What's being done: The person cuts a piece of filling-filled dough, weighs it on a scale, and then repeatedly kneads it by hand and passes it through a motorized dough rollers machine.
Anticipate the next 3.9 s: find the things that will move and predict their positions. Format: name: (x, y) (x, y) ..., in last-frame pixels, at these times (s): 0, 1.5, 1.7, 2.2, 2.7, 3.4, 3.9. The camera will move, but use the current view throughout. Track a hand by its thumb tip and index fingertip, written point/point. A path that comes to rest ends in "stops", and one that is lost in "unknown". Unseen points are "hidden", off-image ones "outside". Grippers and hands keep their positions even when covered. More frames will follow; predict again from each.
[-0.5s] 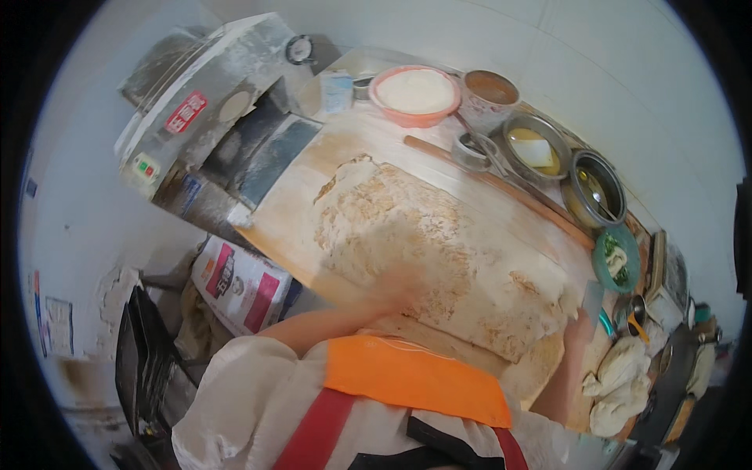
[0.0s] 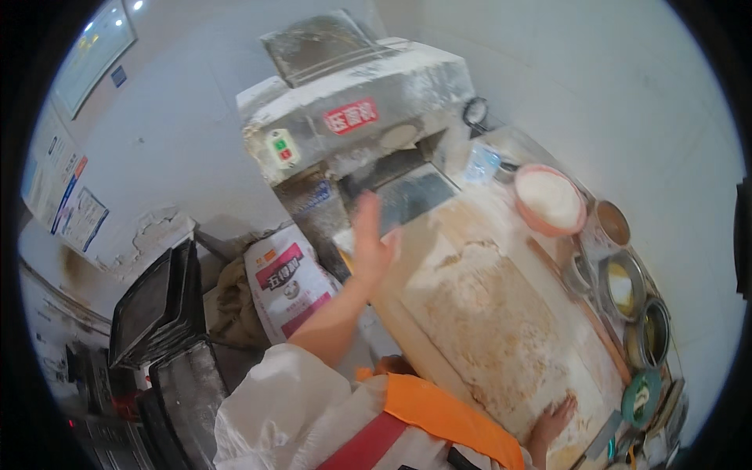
large sheet of filled dough: (493, 335) (493, 335) (493, 335) (487, 353) (470, 326) (483, 312) (446, 302)
left hand: (396, 228)/(374, 198) (400, 280)/(399, 262) (401, 276)/(402, 257) (391, 263)/(394, 248) (429, 281)/(434, 260) (396, 287)/(407, 312) (417, 277)/(415, 282)
right hand: (551, 408)/(571, 398) (487, 117)/(490, 118) (495, 129)/(506, 123) (546, 448)/(558, 462) (513, 379)/(534, 363) (461, 258)/(477, 251) (493, 282)/(507, 284)

